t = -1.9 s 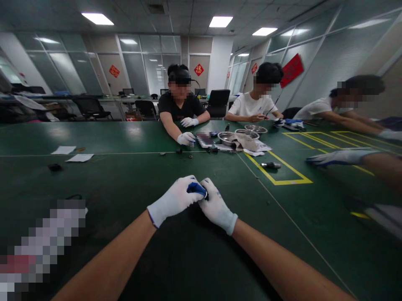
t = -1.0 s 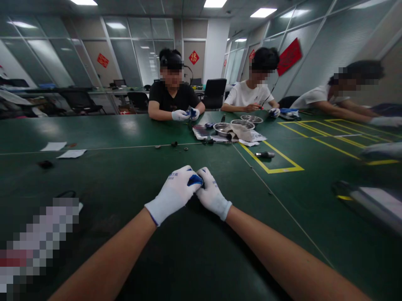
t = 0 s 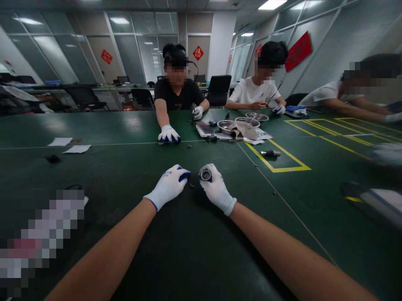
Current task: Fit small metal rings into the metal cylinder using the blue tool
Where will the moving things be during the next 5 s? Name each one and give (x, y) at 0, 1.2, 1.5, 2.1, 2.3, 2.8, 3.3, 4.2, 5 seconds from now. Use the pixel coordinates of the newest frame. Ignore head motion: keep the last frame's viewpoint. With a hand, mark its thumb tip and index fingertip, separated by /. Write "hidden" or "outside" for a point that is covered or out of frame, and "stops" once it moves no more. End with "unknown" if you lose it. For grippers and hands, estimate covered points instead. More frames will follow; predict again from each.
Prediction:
left hand: (186, 178)/(190, 174) (204, 179)/(203, 183) (204, 179)/(204, 181) (188, 180)/(190, 178) (189, 180)/(191, 178) (190, 175)/(193, 173) (200, 176)/(204, 174) (201, 185)/(203, 184) (202, 182)/(203, 181)
right hand: (203, 180)/(201, 177) (197, 182)/(199, 182) (198, 182)/(199, 182) (202, 181)/(199, 177) (202, 181)/(199, 177) (203, 182)/(199, 177) (200, 182)/(200, 179) (194, 186)/(195, 187) (197, 184)/(198, 185)

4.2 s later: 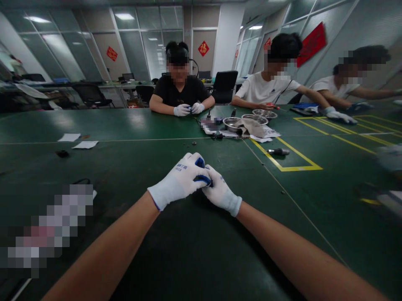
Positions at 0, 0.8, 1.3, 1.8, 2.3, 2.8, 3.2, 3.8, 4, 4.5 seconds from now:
black and silver metal cylinder: (209, 181) (211, 181) (211, 171) (209, 171) (174, 156) (172, 151) (174, 153) (175, 153) (172, 153) (168, 151)
left hand: (207, 182)/(209, 182) (208, 180)/(209, 179) (208, 178)/(206, 164) (209, 181)/(210, 167) (179, 155)/(176, 150) (176, 153)/(174, 150) (179, 155)/(177, 152) (179, 156)/(176, 152) (176, 155)/(174, 152) (172, 152)/(170, 150)
right hand: (200, 183)/(201, 184) (202, 182)/(204, 183) (206, 177)/(207, 171) (201, 178)/(213, 152) (244, 181)/(259, 168) (219, 192)/(225, 174) (240, 162)/(244, 154) (205, 160)/(206, 151) (191, 146)/(193, 139) (197, 162)/(191, 158)

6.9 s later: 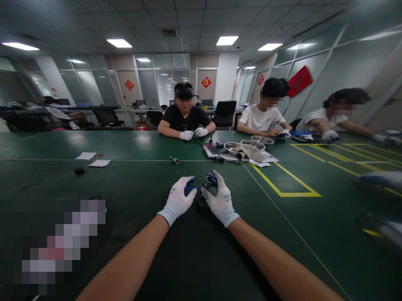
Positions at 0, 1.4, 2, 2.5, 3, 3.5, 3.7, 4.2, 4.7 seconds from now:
black and silver metal cylinder: (210, 181) (227, 177) (225, 184) (219, 198) (219, 200) (218, 204) (218, 204) (217, 197) (215, 196)
left hand: (194, 188)/(195, 177) (194, 165)/(189, 153) (193, 191)/(195, 190) (210, 191)/(215, 183) (216, 202)/(217, 206) (217, 204)/(216, 210) (215, 204)/(215, 203) (193, 193)/(194, 186) (201, 189)/(207, 185)
right hand: (205, 187)/(211, 171) (220, 177)/(225, 170) (217, 183)/(218, 181) (214, 203)/(214, 199) (208, 202)/(213, 204) (206, 203)/(210, 205) (206, 203)/(210, 207) (214, 201)/(212, 198) (211, 201)/(210, 198)

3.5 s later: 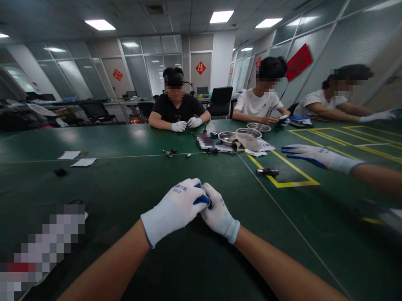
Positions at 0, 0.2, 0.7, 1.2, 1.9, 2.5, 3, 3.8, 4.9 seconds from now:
black and silver metal cylinder: (209, 202) (208, 202) (208, 193) (206, 193) (207, 195) (207, 195) (207, 194) (213, 187) (211, 188)
left hand: (208, 201)/(207, 207) (206, 201)/(206, 199) (184, 189)/(185, 181) (191, 186)/(198, 181) (204, 196)/(205, 196) (205, 193)/(203, 190) (204, 193)/(202, 188) (195, 191)/(197, 188) (198, 183)/(202, 178)
right hand: (196, 200)/(201, 203) (197, 200)/(201, 204) (206, 197)/(203, 194) (202, 197)/(201, 195) (200, 196)/(201, 197) (200, 194)/(200, 193) (201, 195)/(199, 193) (209, 187)/(208, 185) (208, 192)/(206, 189)

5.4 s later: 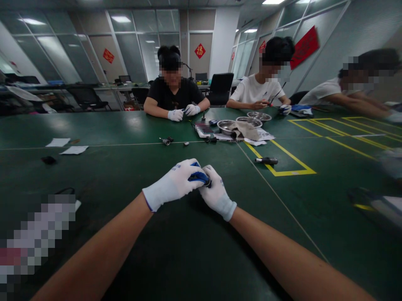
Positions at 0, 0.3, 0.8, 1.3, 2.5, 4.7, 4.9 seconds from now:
black and silver metal cylinder: (207, 181) (203, 182) (201, 182) (195, 185) (193, 180) (173, 151) (176, 146)
left hand: (203, 183)/(205, 183) (203, 183)/(205, 183) (203, 183)/(205, 180) (203, 185)/(204, 183) (204, 182)/(203, 174) (177, 156)/(178, 147) (180, 153)/(180, 143)
right hand: (198, 181)/(200, 183) (197, 182)/(200, 184) (197, 182)/(199, 184) (197, 182)/(198, 186) (199, 182)/(199, 184) (258, 158)/(270, 161) (257, 159)/(266, 156)

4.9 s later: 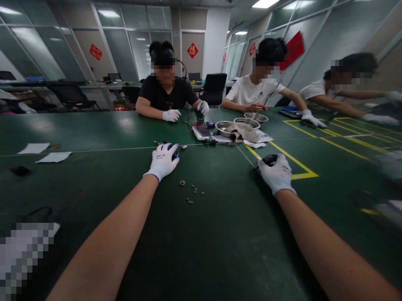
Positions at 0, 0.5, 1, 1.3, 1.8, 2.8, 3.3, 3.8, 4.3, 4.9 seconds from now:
black and silver metal cylinder: (175, 153) (162, 150) (162, 150) (162, 150) hidden hidden hidden hidden hidden hidden
black and silver metal cylinder: (267, 161) (230, 167) (169, 181) (155, 174) (158, 175) (163, 177) (165, 177) (164, 176) (169, 177) (168, 176)
round metal bearing ring: (182, 183) hidden hidden hidden (272, 174) (281, 177) stops
left hand: (177, 158)/(177, 146) (184, 183)/(186, 175) (175, 177)/(175, 171) (164, 168)/(163, 170) (169, 169)/(168, 173) (171, 172)/(171, 175) (173, 172)/(172, 174) (172, 172)/(171, 174) (176, 175)/(175, 169) (174, 170)/(176, 166)
right hand: (258, 162)/(266, 159) (222, 169)/(226, 159) (180, 189)/(176, 169) (182, 179)/(182, 176) (265, 170)/(278, 158) (198, 204)/(200, 179) (256, 176)/(265, 165) (195, 206)/(193, 182) (265, 175)/(266, 160) (177, 200)/(181, 182)

